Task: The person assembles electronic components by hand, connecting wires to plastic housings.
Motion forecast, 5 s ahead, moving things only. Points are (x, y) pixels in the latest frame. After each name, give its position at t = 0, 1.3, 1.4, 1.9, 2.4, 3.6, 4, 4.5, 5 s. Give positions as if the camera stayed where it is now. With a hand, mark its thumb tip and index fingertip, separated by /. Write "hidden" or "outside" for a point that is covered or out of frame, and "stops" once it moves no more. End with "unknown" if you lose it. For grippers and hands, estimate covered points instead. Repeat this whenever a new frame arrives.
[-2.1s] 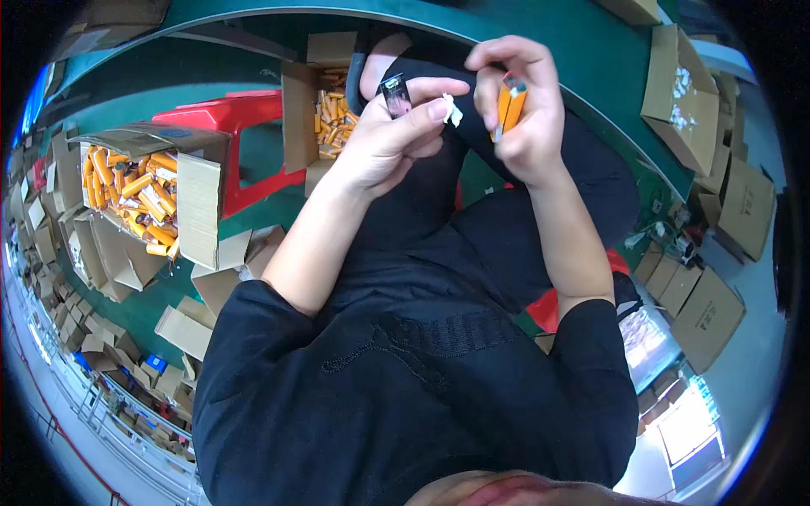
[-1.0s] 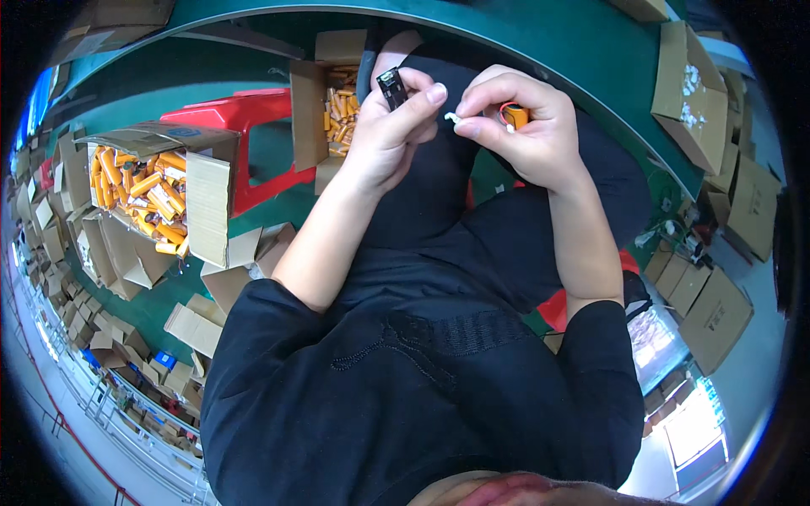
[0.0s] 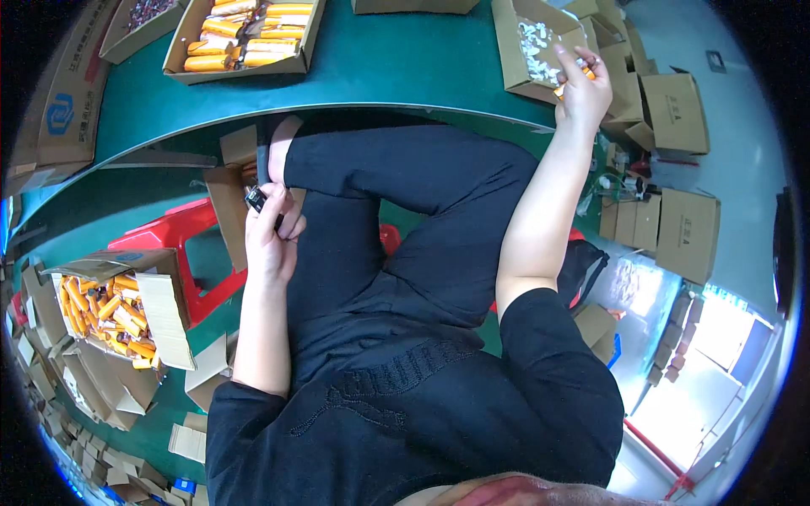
small black circuit board module: (257, 199) (259, 205) (260, 205) (264, 208) (266, 209) (263, 208) (265, 207) (269, 204) (273, 204)
orange battery with wire lead: (577, 78) (581, 71) (583, 71) (577, 72) (576, 73) hidden (559, 93) hidden hidden
left hand: (274, 190)/(282, 191) (272, 195)/(282, 200) (273, 195)/(282, 201) (280, 196)/(284, 204) (294, 200)/(292, 203) (284, 197)/(287, 203) (284, 195)/(288, 203) (287, 193)/(291, 199) (291, 192)/(294, 199)
right hand: (564, 47)/(572, 46) (560, 53)/(571, 52) (560, 56)/(570, 54) (552, 59)/(561, 57) (555, 54)/(565, 56) (558, 60)/(571, 52) (575, 51)/(578, 42) (562, 43)/(577, 35) (545, 43)/(561, 33)

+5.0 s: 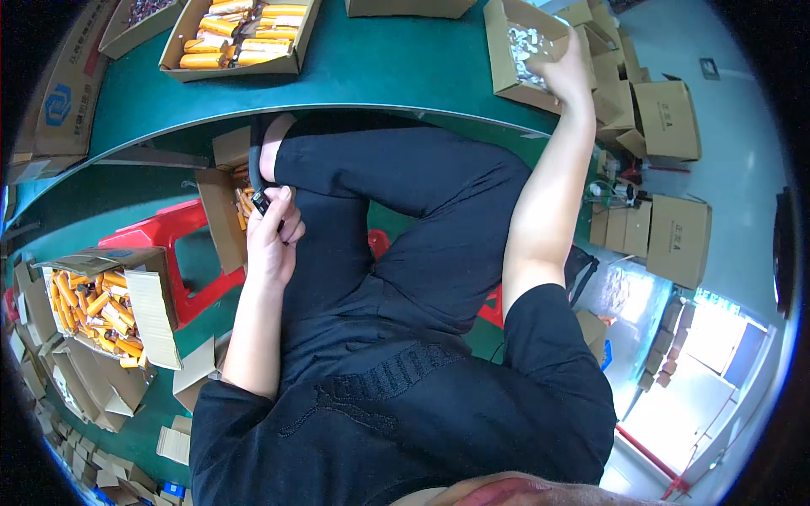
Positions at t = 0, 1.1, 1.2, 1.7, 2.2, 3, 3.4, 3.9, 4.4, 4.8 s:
small black circuit board module: (262, 202) (269, 204) (273, 203) (251, 200) (235, 198) (260, 230) (266, 229) (272, 229) (276, 224) (281, 219)
orange battery with wire lead: hidden (385, 152) (343, 189) (335, 174) (334, 171) (322, 242) (328, 230) (328, 233) (328, 232) (332, 226)
left hand: (280, 190)/(283, 198) (310, 194)/(301, 193) (318, 195)/(307, 185) (292, 190)/(292, 188) (264, 185)/(284, 188) (245, 201)/(231, 163) (247, 199)/(229, 166) (247, 199)/(231, 165) (251, 197)/(236, 163) (258, 195)/(248, 156)
right hand: (536, 48)/(552, 38) (475, 101)/(377, 45) (417, 134)/(313, 109) (298, 203)/(289, 166) (295, 183)/(292, 175) (284, 219)/(282, 232) (288, 208)/(285, 219) (286, 211)/(283, 222) (290, 209)/(285, 222) (292, 205)/(290, 216)

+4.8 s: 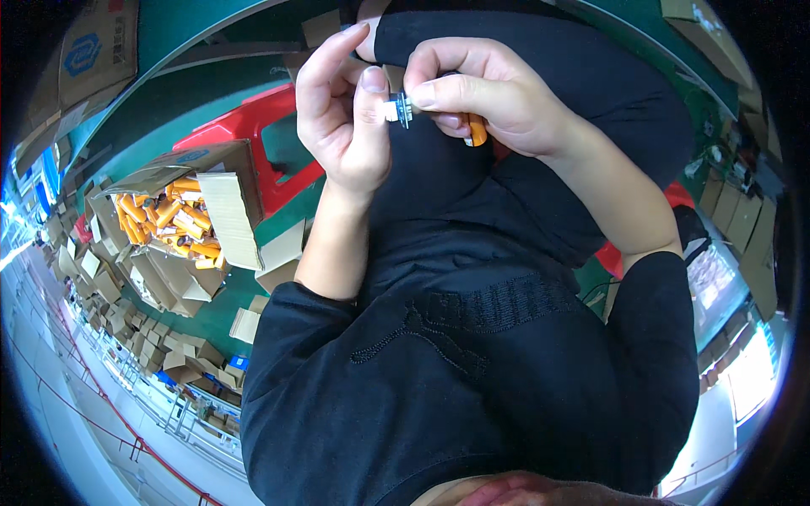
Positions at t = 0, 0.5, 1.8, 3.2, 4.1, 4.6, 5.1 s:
small black circuit board module: (400, 110) (395, 101) (380, 89) hidden hidden hidden (408, 167)
orange battery with wire lead: (475, 128) (472, 126) (455, 74) outside hidden hidden hidden
left hand: (367, 77)/(348, 26) (370, 76)/(375, 32) (358, 73)/(347, 38) (316, 74)/(334, 56) (303, 189)/(232, 266) (482, 229)/(498, 193) (424, 191)/(425, 155)
right hand: (418, 94)/(413, 107) (417, 92)/(409, 102) (405, 95)/(400, 93) outside (381, 70)/(372, 56) unknown

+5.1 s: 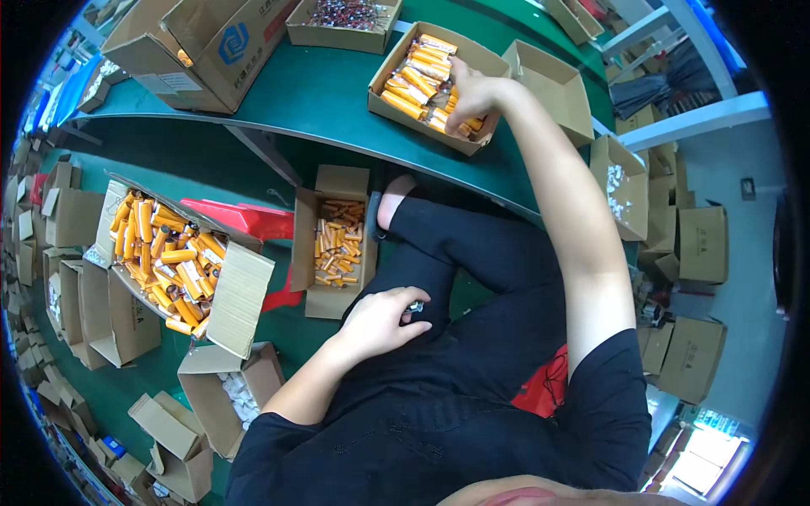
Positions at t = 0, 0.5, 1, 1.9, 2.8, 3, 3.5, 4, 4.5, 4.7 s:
small black circuit board module: (414, 307) (423, 306) (406, 313) (410, 293) (461, 292) (462, 290) (456, 239) (429, 255) (426, 264) (427, 255)
bunch of orange batteries: (458, 121) (449, 118) (450, 116) (547, 152) (560, 170) stops
orange battery with wire lead: hidden hidden hidden hidden (572, 151) (579, 152) (500, 242) (483, 245) (484, 242) (492, 240)
orange battery with wire lead: hidden hidden hidden (488, 105) (529, 138) (529, 138) (529, 138) hidden hidden hidden
left hand: (422, 326)/(428, 302) (424, 318)/(426, 296) (416, 326)/(415, 304) (422, 303)/(420, 288) (471, 300)/(472, 286) (475, 298)/(476, 286) (471, 250)/(478, 251) (447, 250)/(449, 245) (450, 259)/(449, 246) (446, 253)/(450, 244)
right hand: (458, 121)/(458, 62) (455, 128)/(440, 58) (454, 122)/(443, 62) (532, 151)/(545, 113) (564, 166)/(568, 155) (555, 164)/(558, 150) (496, 246)/(492, 228) (467, 256)/(459, 235) (460, 254)/(455, 255) (471, 247)/(463, 255)

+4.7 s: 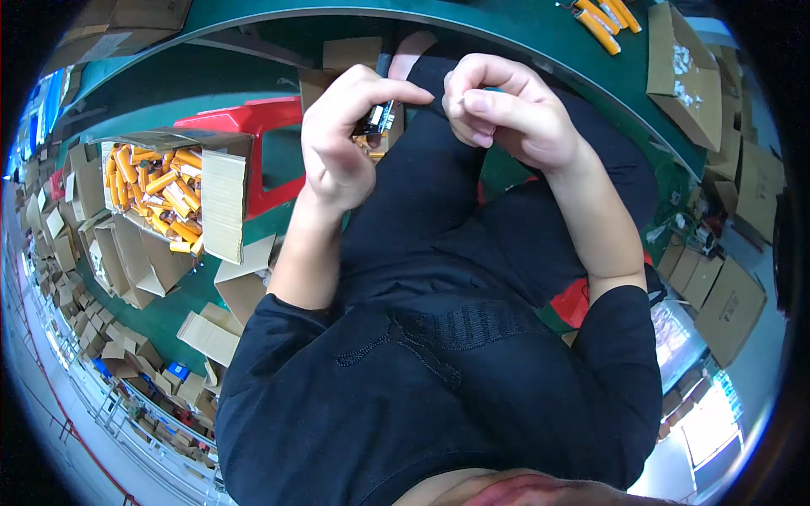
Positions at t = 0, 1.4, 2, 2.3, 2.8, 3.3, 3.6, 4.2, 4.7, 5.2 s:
small black circuit board module: (378, 119) (410, 148) (418, 143) (419, 143) (411, 135) (404, 126) (410, 123) (364, 122) (292, 111) (316, 119)
orange battery with wire lead: (492, 92) hidden (478, 124) (477, 126) (465, 114) (467, 111) (474, 105) (443, 126) (412, 124) hidden
left hand: (403, 112)/(422, 100) (379, 117)/(380, 83) (387, 109)/(399, 64) (402, 117)/(413, 61) (388, 107)/(404, 58) (385, 100)/(397, 55) (391, 96)/(400, 52) (385, 109)/(360, 66) (254, 100)/(286, 64) (285, 101)/(316, 70)
right hand: (457, 103)/(447, 115) (431, 127)/(424, 149) (438, 132)/(430, 139) (441, 137)/(434, 140) (428, 128)/(423, 127) (432, 117)/(433, 115) (440, 113)/(435, 107) (422, 132)/(419, 134) (416, 99)/(401, 91) outside

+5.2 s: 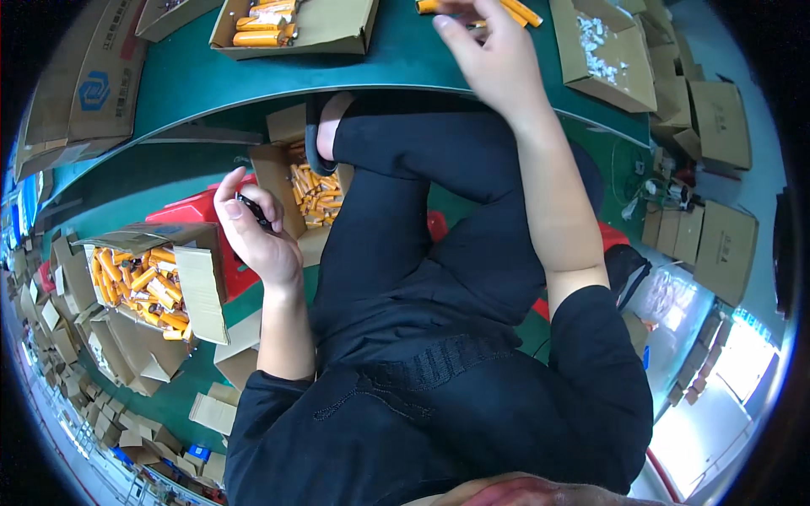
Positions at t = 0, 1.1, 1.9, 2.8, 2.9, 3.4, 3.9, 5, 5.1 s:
small black circuit board module: (254, 211) (315, 176) (313, 175) (314, 183) (315, 183) (311, 181) (304, 181) stops
orange battery with wire lead: (430, 6) (339, 145) (361, 149) (354, 150) (354, 148) (352, 148) (350, 148) (341, 151) (343, 148)
left hand: (224, 201)/(245, 165) (326, 166)/(350, 164) (324, 157)/(354, 146) (348, 163)/(339, 143) (351, 164)/(338, 143) (327, 160)/(339, 149) (327, 161)/(332, 148) (323, 167)/(318, 160) (323, 165)/(317, 155)
right hand: (443, 25)/(436, 12) (365, 140)/(350, 127) (361, 88)/(341, 112) (350, 116)/(337, 122) (349, 122)/(338, 121) (351, 152)/(334, 131) (348, 154)/(335, 141) (340, 155)/(330, 139) (339, 151)/(328, 135)

